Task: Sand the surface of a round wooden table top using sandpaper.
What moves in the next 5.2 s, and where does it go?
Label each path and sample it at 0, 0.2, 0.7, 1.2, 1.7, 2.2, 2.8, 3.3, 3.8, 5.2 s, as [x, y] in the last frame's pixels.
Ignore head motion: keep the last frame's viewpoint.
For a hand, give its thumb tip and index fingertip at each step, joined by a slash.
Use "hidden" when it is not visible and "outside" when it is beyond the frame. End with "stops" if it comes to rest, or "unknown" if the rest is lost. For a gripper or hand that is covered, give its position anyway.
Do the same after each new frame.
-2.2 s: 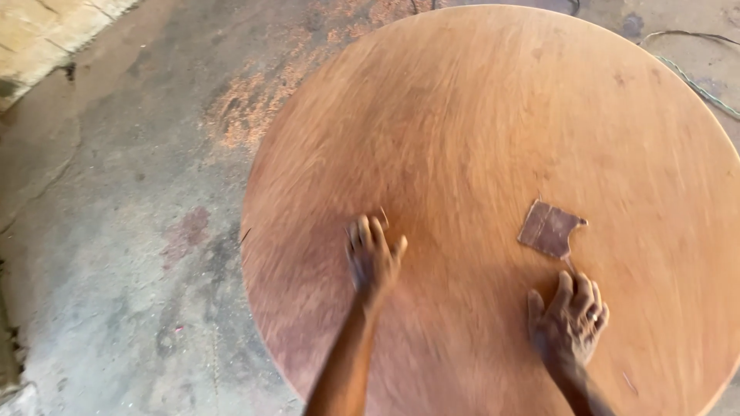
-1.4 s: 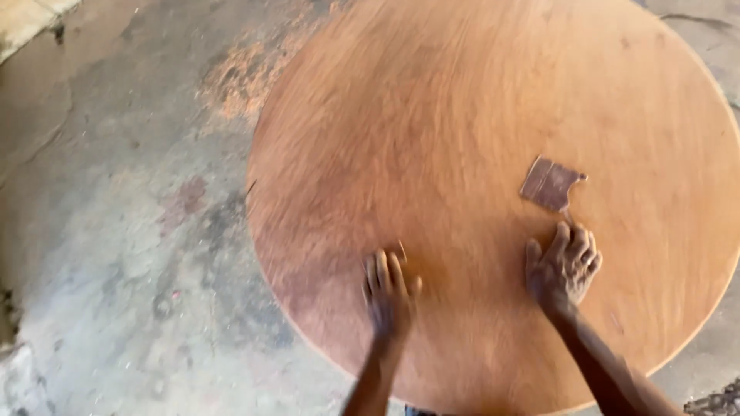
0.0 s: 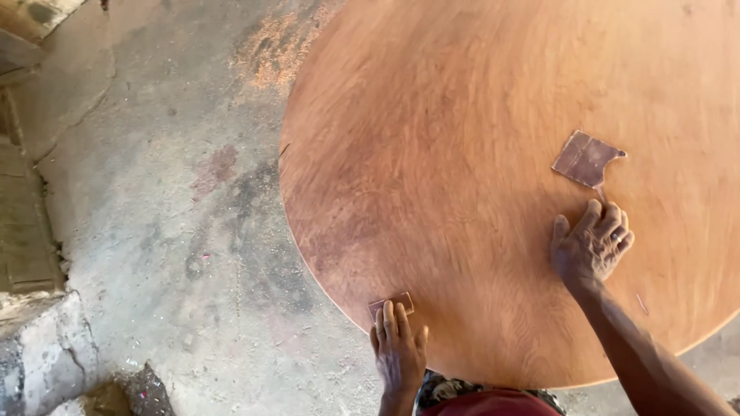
small folded brown sandpaper: [391, 306] [376, 247] [351, 69] [412, 296] [383, 103] [412, 175] [437, 162] [426, 63] [483, 348] [488, 250]
left hand: [425, 328]/[396, 303] [408, 262]/[379, 242] [375, 80]/[360, 75] [443, 323]/[419, 295] [411, 117]/[386, 98] [445, 199]/[415, 169] [467, 187]/[440, 157] [460, 80]/[431, 59] [531, 384]/[492, 345] [535, 274]/[497, 246]
right hand: [558, 222]/[595, 208] [559, 222]/[593, 211] [543, 211]/[578, 191] [556, 222]/[595, 204] [549, 216]/[583, 197] [560, 216]/[599, 195] [559, 222]/[600, 202] [553, 208]/[591, 190] [583, 207]/[610, 177] [597, 204]/[617, 178]

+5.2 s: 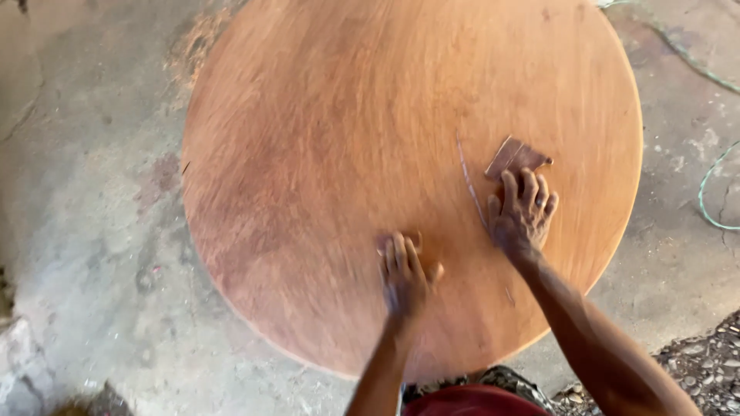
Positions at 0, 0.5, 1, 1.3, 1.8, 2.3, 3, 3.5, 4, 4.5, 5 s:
small folded brown sandpaper: [399, 243] [352, 34] [392, 307] [368, 222] [350, 54] [384, 339] [355, 54] [367, 317] [361, 274] [343, 224] [348, 234]
left hand: [440, 262]/[406, 238] [389, 35]/[358, 30] [432, 327]/[398, 303] [403, 236]/[373, 216] [386, 67]/[357, 55] [416, 357]/[390, 336] [388, 57]/[374, 54] [398, 329]/[370, 311] [398, 291]/[367, 271] [385, 234]/[349, 218] [389, 246]/[354, 228]

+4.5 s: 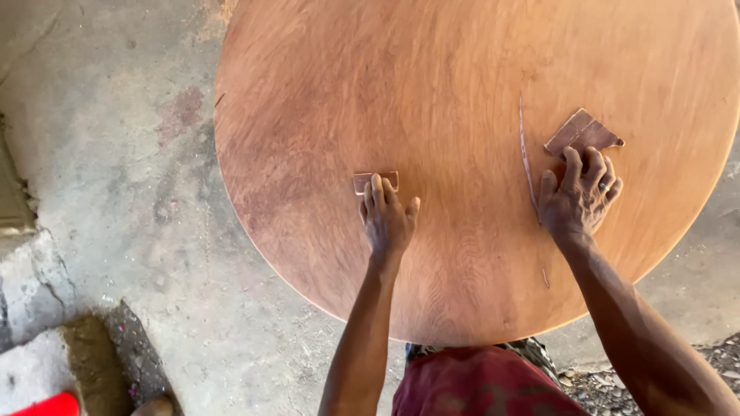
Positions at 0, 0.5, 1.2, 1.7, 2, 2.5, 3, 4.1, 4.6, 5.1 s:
small folded brown sandpaper: [376, 183] [379, 194] [380, 180] [386, 232] [389, 255] [387, 245] [382, 203] [374, 153] [369, 173] [378, 144]
left hand: [416, 199]/[382, 178] [419, 211]/[386, 189] [400, 188]/[383, 177] [395, 236]/[388, 232] [395, 254]/[387, 262] [394, 245]/[383, 254] [387, 202]/[377, 212] [380, 154]/[370, 163] [376, 170]/[364, 179] [384, 141]/[368, 145]

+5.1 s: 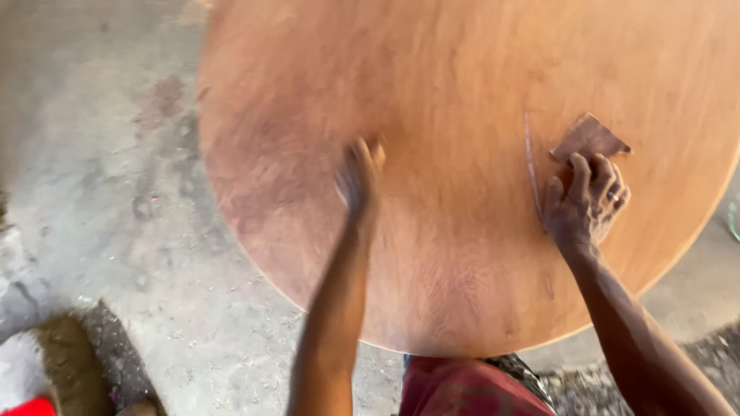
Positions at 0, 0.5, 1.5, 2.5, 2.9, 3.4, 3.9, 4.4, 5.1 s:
small folded brown sandpaper: [372, 148] [359, 241] [379, 326] [336, 85] [395, 335] [369, 82] [402, 181] [417, 230] [411, 41]
left hand: [378, 145]/[362, 149] [365, 238]/[362, 237] [410, 335]/[382, 320] [370, 100]/[341, 76] [436, 353]/[402, 329] [402, 101]/[373, 71] [443, 199]/[410, 171] [457, 249]/[426, 220] [452, 60]/[418, 26]
right hand: [553, 182]/[574, 161] [549, 188]/[566, 169] [554, 193]/[575, 170] [553, 187]/[576, 169] [570, 197]/[592, 179] [556, 184]/[577, 163] [571, 192]/[592, 170] [566, 201]/[589, 181] [560, 185]/[585, 162]

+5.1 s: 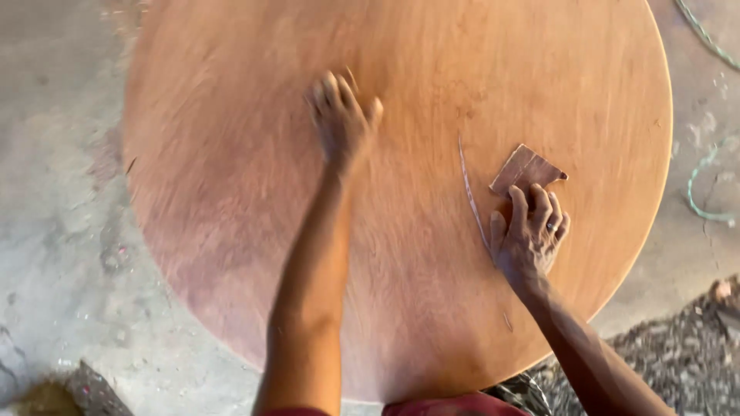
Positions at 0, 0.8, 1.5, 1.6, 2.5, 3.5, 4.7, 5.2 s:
small folded brown sandpaper: [334, 89] [367, 227] [407, 306] [431, 378] hidden [364, 132] [383, 189] [387, 160]
left hand: [378, 101]/[337, 74] [395, 237]/[373, 221] [441, 308]/[413, 295] [462, 377]/[434, 363] unknown
right hand: [495, 214]/[513, 190] [502, 205]/[526, 171] [507, 195]/[536, 164] [506, 201]/[535, 170] [500, 189]/[528, 157] [499, 186]/[524, 152] stops

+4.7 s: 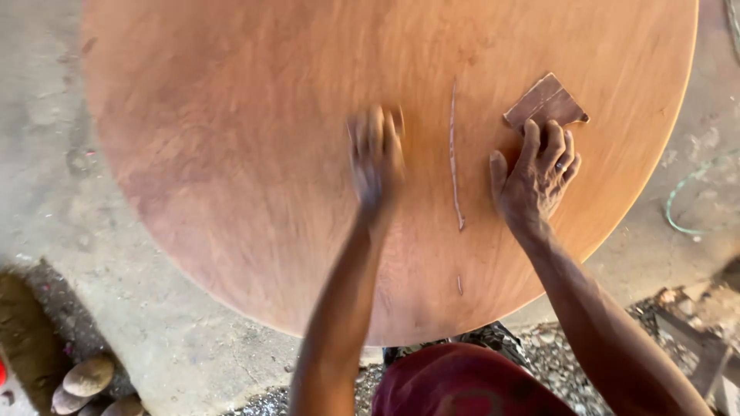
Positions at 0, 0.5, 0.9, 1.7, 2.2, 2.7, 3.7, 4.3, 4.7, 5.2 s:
small folded brown sandpaper: [377, 125] [389, 94] [407, 334] outside [431, 307] [399, 126] [419, 238] [435, 207] [436, 314] [433, 16]
notched square sandpaper sheet with white back: [546, 106] [546, 106] [546, 106] [546, 106] [546, 106] [546, 106] [494, 122] [324, 128] stops
left hand: [397, 129]/[387, 111] [411, 107]/[400, 81] [441, 345]/[418, 323] outside [463, 322]/[442, 302] [429, 138]/[414, 114] [448, 252]/[429, 228] [474, 231]/[452, 204] [481, 333]/[446, 304] [477, 40]/[443, 4]
right hand: [496, 156]/[533, 124] [495, 152]/[532, 120] [490, 182]/[528, 144] [482, 181]/[517, 147] [487, 202]/[518, 161] [492, 205]/[506, 172] [503, 135]/[526, 106] [385, 179]/[370, 155] [575, 139]/[636, 102] [575, 130]/[627, 101]

